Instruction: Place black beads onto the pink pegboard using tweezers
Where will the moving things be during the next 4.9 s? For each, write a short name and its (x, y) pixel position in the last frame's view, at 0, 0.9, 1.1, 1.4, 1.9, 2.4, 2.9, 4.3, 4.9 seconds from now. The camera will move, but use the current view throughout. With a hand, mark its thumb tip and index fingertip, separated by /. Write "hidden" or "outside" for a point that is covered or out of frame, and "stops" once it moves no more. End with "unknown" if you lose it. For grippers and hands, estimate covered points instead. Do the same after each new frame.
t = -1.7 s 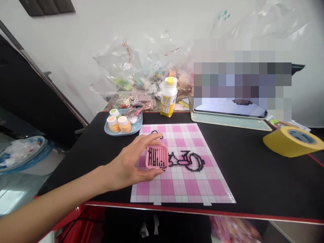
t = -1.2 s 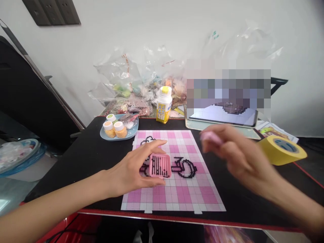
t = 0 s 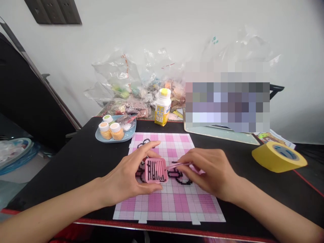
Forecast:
small pink bead tray: (156, 170) (160, 171) (160, 171) (160, 171) (159, 172) (161, 173) (162, 173) (162, 174) (160, 175)
pink tweezers: (177, 165) (195, 157) (195, 157) (195, 157) (194, 157) (183, 172) (179, 174) (178, 174) (198, 156)
left hand: (160, 189)/(162, 143) (163, 185)/(164, 144) (164, 185)/(163, 144) (163, 185)/(164, 145) (163, 187)/(165, 146) (165, 190)/(167, 148) (165, 190)/(168, 147) (166, 191)/(169, 149) (164, 193)/(166, 149)
right hand: (179, 165)/(181, 166) (193, 157)/(195, 159) (193, 158)/(195, 159) (192, 158)/(194, 159) (193, 158)/(192, 157) (184, 174)/(181, 171) (180, 176)/(177, 173) (179, 176)/(177, 174) (198, 157)/(196, 159)

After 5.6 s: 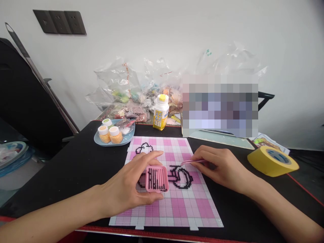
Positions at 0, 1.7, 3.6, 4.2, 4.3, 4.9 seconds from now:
small pink bead tray: (157, 179) (159, 190) (152, 170) (136, 191) (134, 191) (126, 200)
left hand: (161, 199)/(163, 153) (162, 221)/(169, 162) (158, 192)/(156, 144) (137, 207)/(139, 159) (135, 208)/(138, 158) (124, 231)/(128, 163)

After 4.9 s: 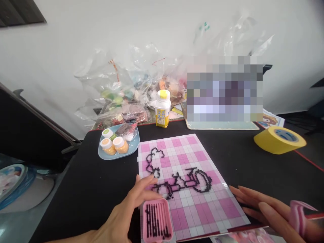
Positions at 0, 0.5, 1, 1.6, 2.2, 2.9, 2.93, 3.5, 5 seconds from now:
small pink bead tray: (157, 220) (159, 227) (179, 181) (180, 180) (177, 179) (177, 181) stops
pink tweezers: hidden (287, 206) (199, 148) (197, 172) (195, 172) (197, 170) (196, 170) (193, 173) (199, 174)
left hand: outside/(147, 180) (163, 242)/(146, 185) (187, 193)/(171, 144) (181, 186)/(177, 149) (176, 187)/(173, 149) (179, 190)/(173, 151) (179, 189)/(172, 151) (177, 190)/(171, 151) (181, 189)/(173, 152)

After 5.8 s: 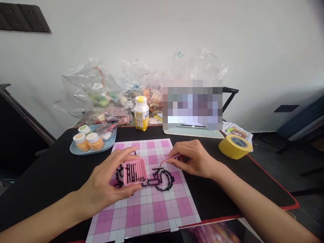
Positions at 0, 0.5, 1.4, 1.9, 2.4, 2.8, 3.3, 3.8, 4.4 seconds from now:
small pink bead tray: (135, 172) (140, 181) (136, 171) (135, 172) (136, 173) (136, 173) (137, 174) (140, 176) (140, 176)
pink tweezers: (172, 157) (160, 168) (175, 159) (174, 159) (175, 159) (175, 159) (174, 156) (159, 173) (159, 173)
left hand: (139, 182)/(136, 149) (143, 194)/(144, 155) (139, 181)/(139, 151) (140, 181)/(137, 148) (140, 183)/(138, 149) (140, 183)/(137, 148) (142, 185)/(139, 149) (144, 192)/(141, 152) (144, 191)/(141, 151)
right hand: (167, 162)/(169, 161) (160, 171)/(160, 170) (169, 163)/(173, 164) (169, 163)/(173, 163) (169, 163)/(174, 163) (169, 163)/(173, 164) (168, 161)/(170, 161) (161, 174)/(156, 175) (163, 172)/(158, 173)

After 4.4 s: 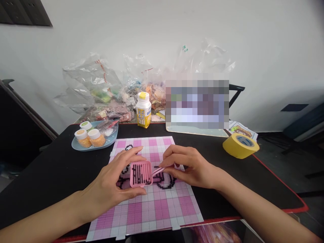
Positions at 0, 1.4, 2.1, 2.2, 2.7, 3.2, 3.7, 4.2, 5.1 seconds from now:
pink tweezers: (161, 170) (179, 156) (176, 155) (173, 155) (161, 171) (158, 172) (161, 166) (177, 149) (180, 157)
right hand: (165, 169)/(160, 171) (172, 161)/(178, 161) (170, 160)/(172, 159) (170, 158)/(169, 159) (165, 170)/(157, 172) (164, 171)/(156, 173) (167, 166)/(160, 167) (176, 151)/(176, 153) (173, 162)/(180, 162)

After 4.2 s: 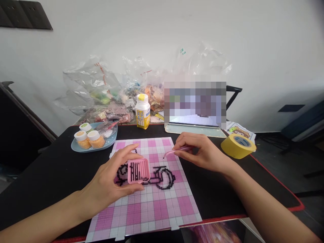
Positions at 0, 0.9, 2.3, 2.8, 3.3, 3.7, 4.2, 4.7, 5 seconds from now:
pink tweezers: (176, 150) (178, 158) (176, 152) (156, 169) (156, 166) (175, 152) (179, 156) stops
left hand: (144, 183)/(138, 145) (145, 184)/(138, 144) (145, 185)/(139, 145) (147, 191)/(142, 148) (146, 191)/(141, 148) (146, 185)/(139, 146) stops
right hand: (174, 152)/(175, 153) (172, 163)/(178, 162) (171, 156)/(172, 156) (161, 169)/(153, 169) (161, 166)/(154, 167) (171, 154)/(174, 155) (170, 161)/(180, 158) stops

